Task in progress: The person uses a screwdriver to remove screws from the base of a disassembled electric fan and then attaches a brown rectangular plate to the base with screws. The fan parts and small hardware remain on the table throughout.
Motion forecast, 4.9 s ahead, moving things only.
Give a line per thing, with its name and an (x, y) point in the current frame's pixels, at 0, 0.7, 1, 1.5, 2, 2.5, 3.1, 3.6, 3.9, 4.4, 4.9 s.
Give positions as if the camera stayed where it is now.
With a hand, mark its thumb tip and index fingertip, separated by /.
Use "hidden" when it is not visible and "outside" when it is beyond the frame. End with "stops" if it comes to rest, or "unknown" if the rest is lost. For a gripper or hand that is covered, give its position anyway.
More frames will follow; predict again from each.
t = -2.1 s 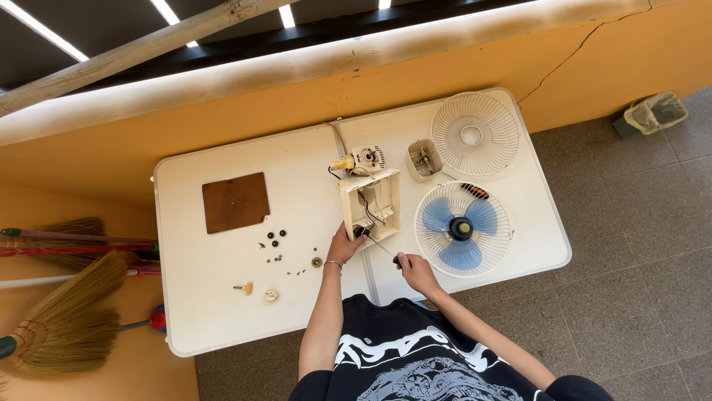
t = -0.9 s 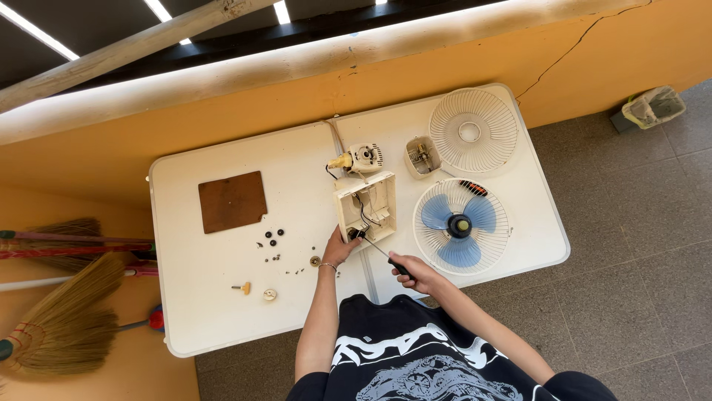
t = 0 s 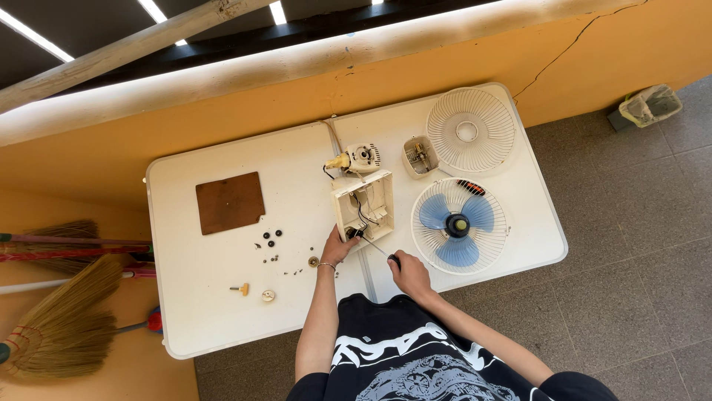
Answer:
cream fan base housing with motor: (363, 207) (362, 200) (362, 204) (364, 206) (362, 204) (362, 204) (362, 207) (364, 207) (363, 204) (347, 205) (350, 207)
left hand: (360, 239)/(349, 222) (360, 234)/(350, 216) (359, 235)/(347, 217) (359, 236)/(347, 216) (358, 235)/(346, 215) (359, 235)/(349, 219) (360, 238)/(349, 219) (360, 236)/(350, 218) (361, 233)/(352, 218) (343, 228)/(318, 214) (302, 274)/(303, 269)
right hand: (388, 262)/(395, 263) (391, 257)/(398, 253) (389, 250)/(389, 252) (389, 261)/(396, 258) (388, 253)/(387, 263) (392, 262)/(399, 262) (387, 255)/(391, 256) (386, 253)/(383, 262) (388, 251)/(380, 261) (396, 270)/(396, 271) (390, 266)/(389, 258)

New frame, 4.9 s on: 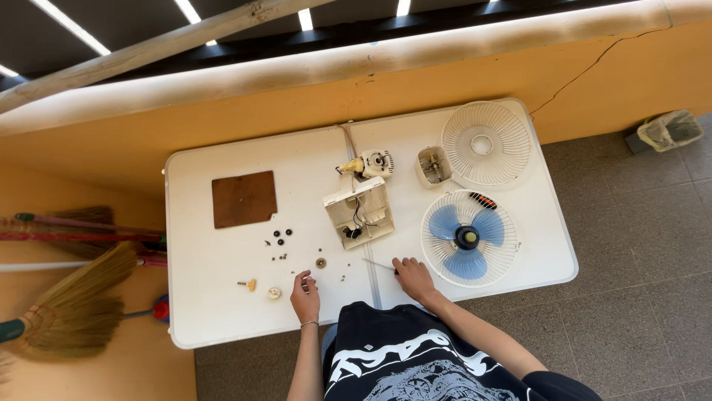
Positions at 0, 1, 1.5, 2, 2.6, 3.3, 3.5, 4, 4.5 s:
left hand: (309, 277)/(310, 272) (334, 289)/(336, 288) (324, 282)/(311, 278) (327, 274)/(321, 264) (333, 280)/(328, 263) (344, 287)/(340, 286) (342, 285)/(338, 285) (278, 250)/(273, 246) (283, 234)/(266, 226)
right hand: (397, 275)/(397, 267) (397, 289)/(398, 286) (397, 289)/(398, 286) (399, 290)/(400, 287) (398, 288)/(399, 285) (399, 286)/(400, 284) (399, 287)/(400, 284) (399, 287)/(399, 285) (392, 284)/(393, 283)

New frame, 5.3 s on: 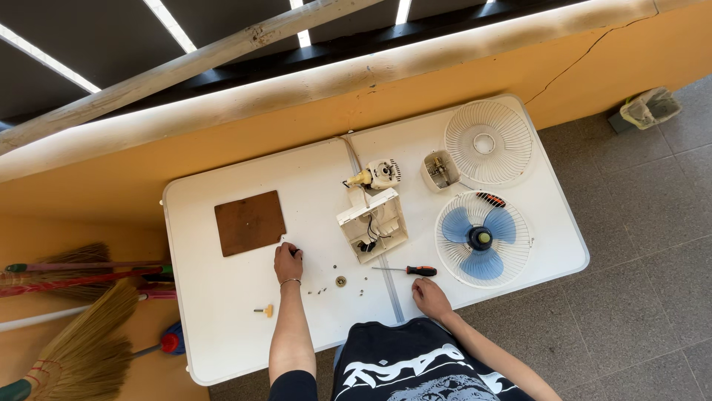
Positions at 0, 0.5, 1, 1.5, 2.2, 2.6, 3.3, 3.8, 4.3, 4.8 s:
brown rectangular plate: (250, 223) (250, 223) (250, 223) (250, 223) (250, 223) (250, 223) (250, 223) (296, 203) (289, 201) (303, 205)
small black rubber feet: (295, 253) (280, 256) (297, 259) (298, 255) (291, 249) hidden hidden hidden hidden hidden
left hand: (299, 250)/(293, 249) (266, 242)/(272, 240) (305, 253)/(295, 259) (305, 249)/(300, 260) (282, 236)/(291, 243) (293, 230)/(303, 230) (276, 229)/(277, 227) (293, 226)/(256, 224) (291, 229)/(276, 239) (296, 230)/(302, 240)
right hand: (414, 291)/(415, 290) (415, 290)/(416, 289) (414, 290)/(415, 290) (413, 289)/(414, 289) (414, 291)/(415, 290) (424, 303)/(426, 302) (433, 307)/(435, 307) stops

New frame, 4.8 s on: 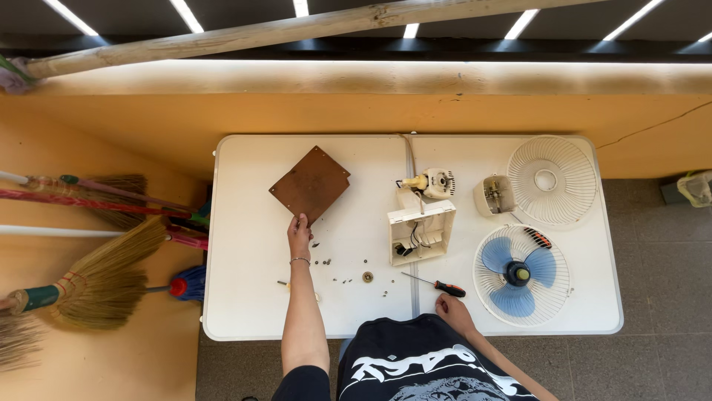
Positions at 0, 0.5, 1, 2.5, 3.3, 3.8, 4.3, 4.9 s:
brown rectangular plate: (310, 186) (341, 211) (389, 253) (415, 268) (405, 258) (397, 246) (395, 241) (398, 235)
small black rubber feet: hidden hidden hidden hidden hidden (353, 280) (349, 266) (347, 268)
left hand: (303, 212)/(308, 222) (309, 217)/(315, 222) (337, 240)/(342, 244) (347, 279)/(351, 276) (344, 270)/(352, 279) (349, 266)/(356, 267) (345, 258)/(353, 259) (343, 257)/(351, 257)
right hand: (434, 304)/(435, 303) (405, 293)/(402, 294) (419, 262)/(408, 266) (434, 257)/(427, 253) (426, 245)/(418, 240) (417, 231)/(410, 228) (415, 223)/(409, 220) (426, 211)/(424, 207)

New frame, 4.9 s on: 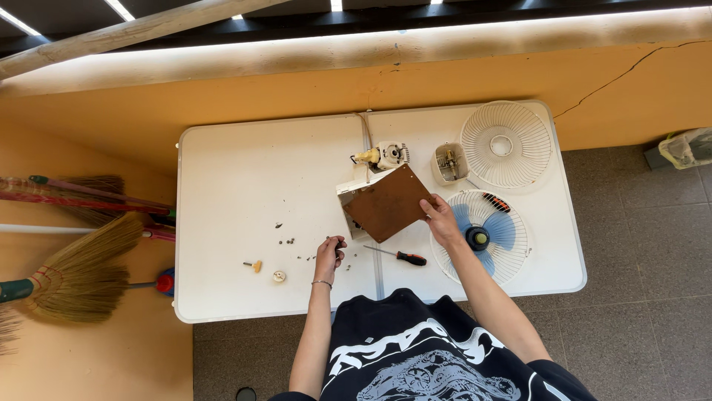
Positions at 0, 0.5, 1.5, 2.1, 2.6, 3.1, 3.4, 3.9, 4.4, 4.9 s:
brown rectangular plate: (388, 204) (382, 214) (375, 209) (372, 207) (372, 207) (371, 206) (372, 209) (369, 205) (369, 207) (371, 217)
small black rubber feet: (338, 250) (342, 246) (349, 238) (358, 245) (364, 245) (362, 243) (361, 242) (356, 242) (360, 243) (352, 243)
left hand: (336, 238)/(343, 239) (345, 240)/(350, 238) (354, 231)/(352, 228) (363, 236)/(349, 222) (370, 236)/(344, 219) (368, 235)/(342, 218) (367, 235)/(342, 218) (363, 235)/(338, 218) (367, 236)/(338, 217) (358, 236)/(343, 221)
right hand: (422, 200)/(420, 196) (394, 200)/(393, 197) (387, 190)/(399, 181) (394, 188)/(402, 182) (397, 190)/(404, 185) (397, 193)/(406, 190) (398, 197)/(406, 197) (397, 196)/(401, 191) (396, 196)/(401, 192) (394, 215)/(401, 211)

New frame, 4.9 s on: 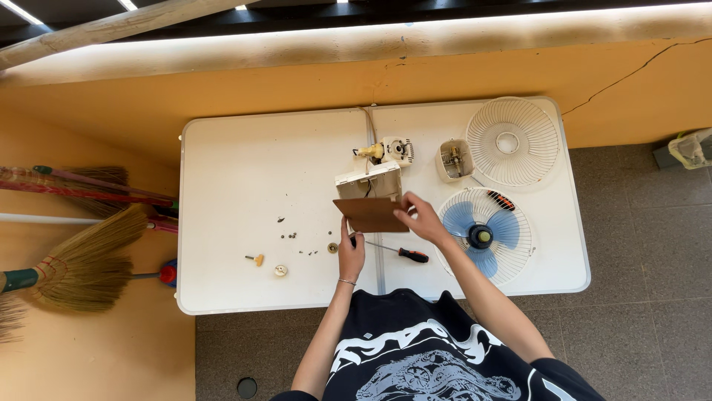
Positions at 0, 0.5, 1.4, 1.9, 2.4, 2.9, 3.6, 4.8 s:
brown rectangular plate: (372, 214) (379, 252) (392, 240) (396, 247) (393, 223) (404, 214) (370, 197) (371, 202)
left hand: (359, 233)/(343, 217) (369, 233)/(386, 229) (348, 224)/(358, 224) (375, 237)/(370, 239) (353, 234)/(359, 243) (349, 242)/(355, 254) (346, 221)/(344, 209) (336, 221)/(347, 222)
right hand: (394, 212)/(402, 207) (382, 287)/(377, 272) (406, 226)/(396, 211) (399, 227)/(391, 214) (422, 230)/(440, 215) (429, 215)/(430, 207) (396, 190)/(399, 182) (397, 199)/(404, 199)

